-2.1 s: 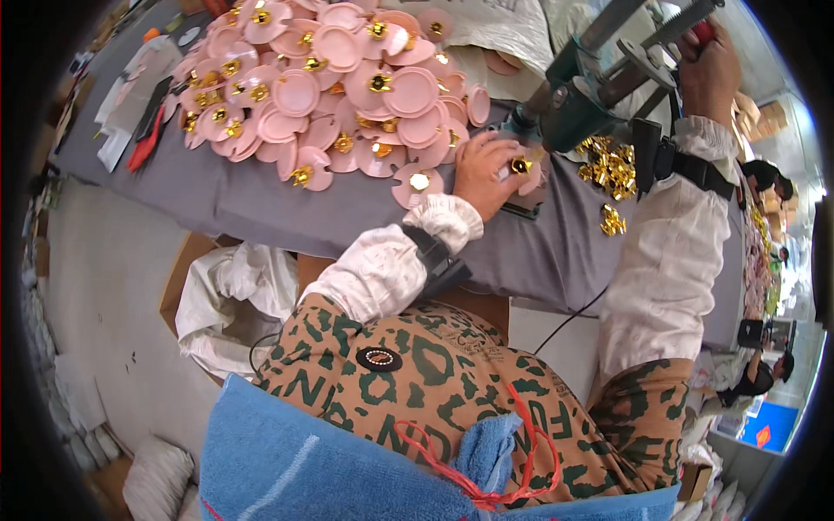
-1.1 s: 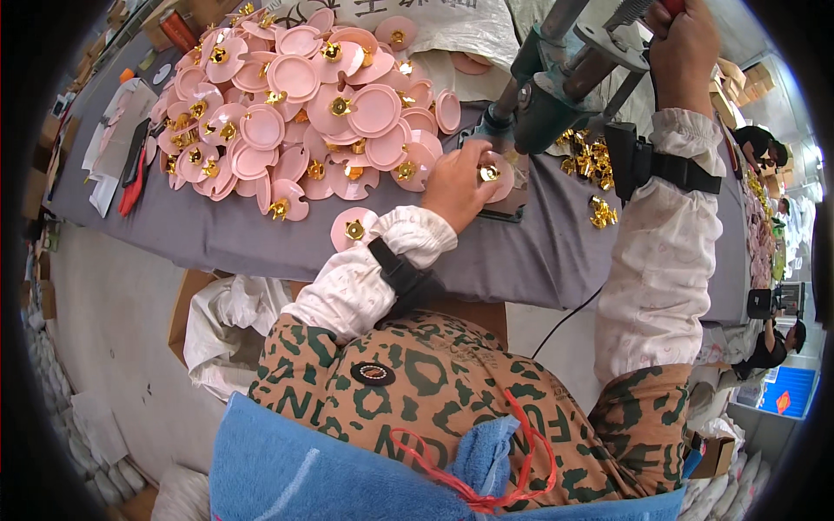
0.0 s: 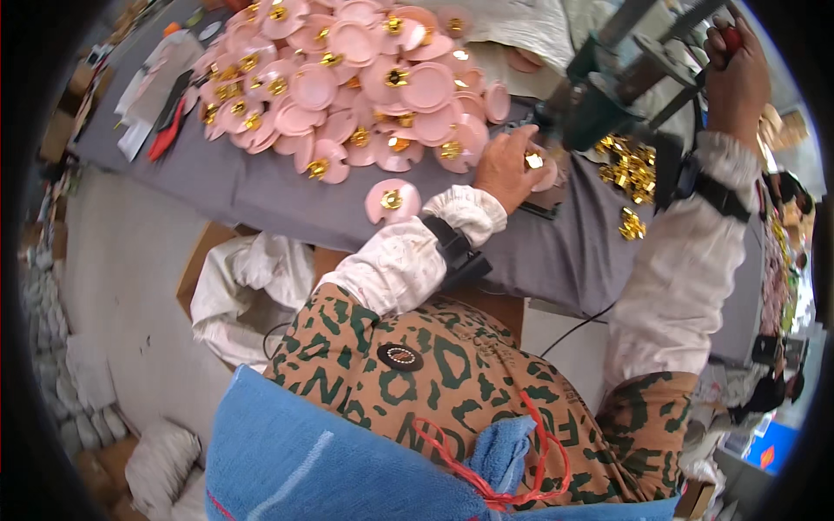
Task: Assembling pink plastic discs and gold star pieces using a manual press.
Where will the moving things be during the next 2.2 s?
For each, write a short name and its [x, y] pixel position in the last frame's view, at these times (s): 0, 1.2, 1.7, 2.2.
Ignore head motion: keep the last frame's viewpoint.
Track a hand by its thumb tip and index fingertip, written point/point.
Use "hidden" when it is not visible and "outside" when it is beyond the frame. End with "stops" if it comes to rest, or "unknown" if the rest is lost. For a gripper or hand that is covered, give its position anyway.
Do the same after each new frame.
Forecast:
press lever with red knob: [727, 42] hidden [730, 56] [709, 50]
pink disc with gold star: [323, 163] [323, 163] [345, 166] [548, 168]
left hand: [542, 167]/[531, 128] [266, 243]/[256, 229] [347, 178]/[340, 159] [546, 173]/[542, 134]

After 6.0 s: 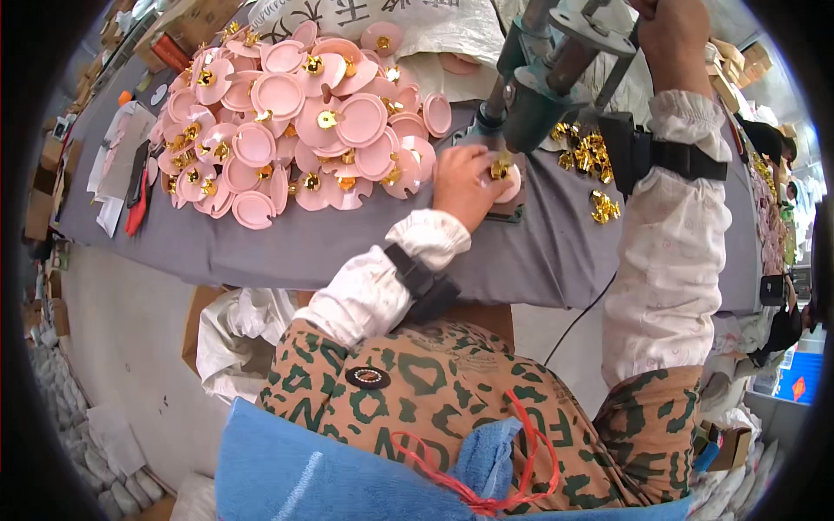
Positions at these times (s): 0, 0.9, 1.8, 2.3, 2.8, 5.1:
press lever with red knob: [644, 18] outside outside [636, 8] [704, 187] hidden
pink disc with gold star: [502, 177] [500, 173] [397, 247] hidden hidden hidden
left hand: [506, 185]/[497, 160] [506, 178]/[499, 153] [376, 165]/[372, 154] [491, 182]/[478, 158] [489, 171]/[479, 139] [278, 276]/[270, 266]
right hand: outside outside outside outside [739, 188]/[719, 139] unknown

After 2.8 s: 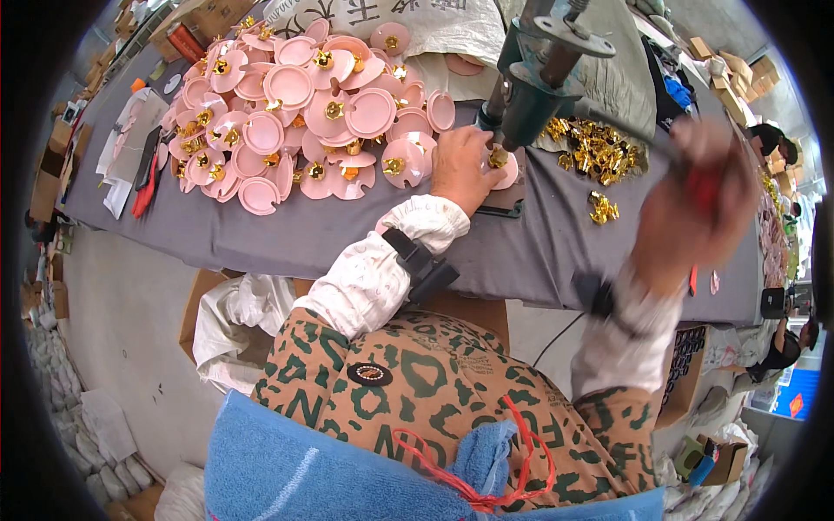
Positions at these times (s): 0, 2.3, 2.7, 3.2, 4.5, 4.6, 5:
press lever with red knob: [704, 186] hidden [670, 6] [671, 21] [663, 1] outside outside
pink disc with gold star: hidden [263, 241] [318, 221] [522, 165] [379, 208] stops
pink disc with gold star: [403, 163] [403, 163] [403, 163] [403, 163] [403, 163] [407, 159] [488, 169]
left hand: [497, 171]/[490, 138] [283, 257]/[276, 246] [328, 229]/[310, 211] [509, 169]/[498, 134] [406, 211]/[398, 173] [409, 188]/[402, 159] [491, 171]/[482, 136]

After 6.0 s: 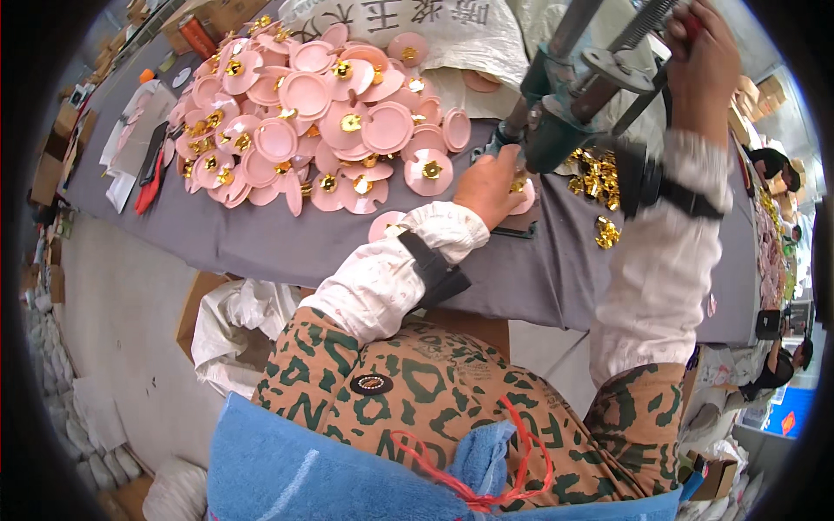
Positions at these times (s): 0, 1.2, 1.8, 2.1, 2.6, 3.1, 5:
press lever with red knob: [691, 25] [671, 31] [661, 22] [657, 16] [705, 219] [720, 76] [688, 27]
pink disc with gold star: [429, 172] [429, 172] [429, 172] [429, 172] [429, 172] [429, 172] [516, 189]
pink disc with gold star: [292, 193] [292, 193] [372, 217] [496, 188] [507, 183] [513, 186] hidden
left hand: [516, 194]/[510, 148] [305, 225]/[287, 188] [379, 226]/[375, 199] [509, 198]/[504, 174] [509, 191]/[498, 154] [508, 193]/[502, 152] [515, 188]/[508, 152]
right hand: [698, 10]/outside [672, 14]/outside outside outside [727, 196]/[707, 164] [716, 52]/[697, 39] [698, 6]/outside

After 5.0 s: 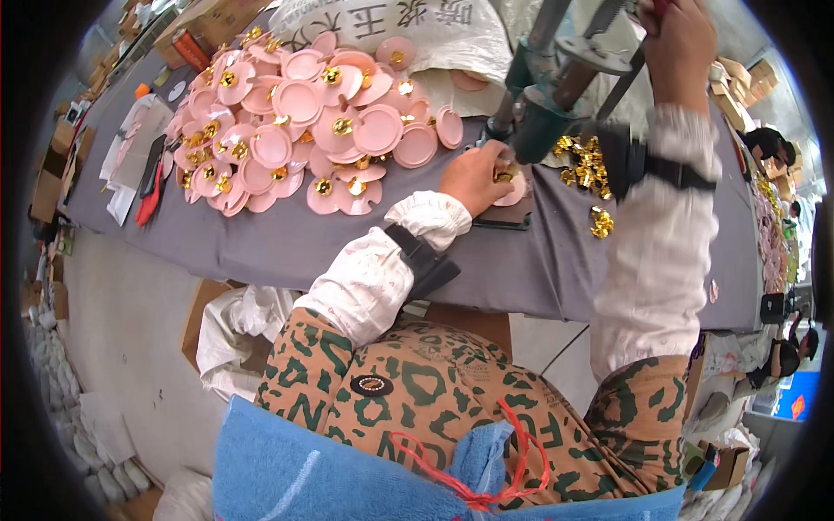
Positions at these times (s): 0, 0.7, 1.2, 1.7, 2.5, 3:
press lever with red knob: [662, 8] [649, 17] [651, 14] [643, 14] [634, 281] [664, 18]
pink disc with gold star: [506, 184] [337, 275] hidden hidden hidden hidden
pink disc with gold star: [325, 194] [325, 194] [325, 194] [341, 206] [505, 180] [502, 181]
left hand: [505, 183]/[496, 149] [340, 279]/[332, 264] [321, 209]/[305, 197] [341, 211]/[322, 189] [505, 182]/[495, 135] [504, 181]/[492, 138]
right hand: outside [642, 0]/outside outside outside [646, 279]/[628, 263] outside

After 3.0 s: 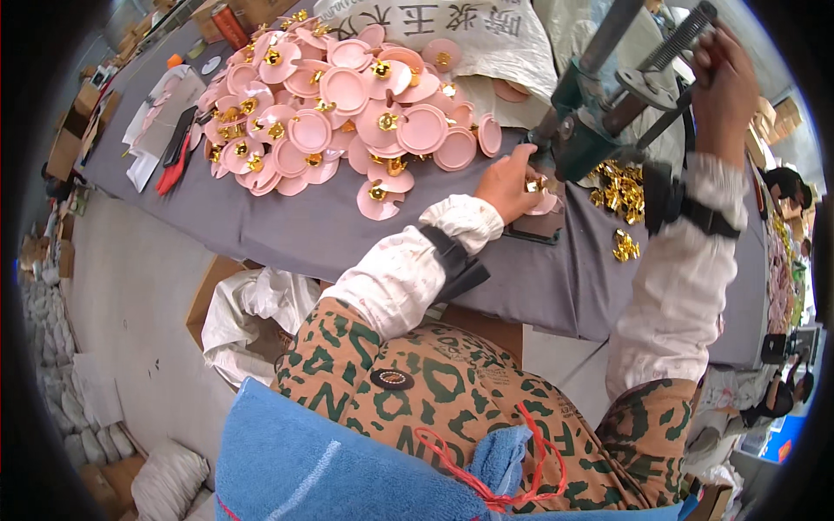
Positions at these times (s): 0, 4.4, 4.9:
press lever with red knob: [710, 59] [713, 248] [738, 108]
left hand: [539, 194]/[532, 150] [535, 198]/[530, 177] [532, 198]/[528, 179]
right hand: [715, 31]/[709, 14] [742, 239]/[728, 217] [745, 78]/[727, 60]

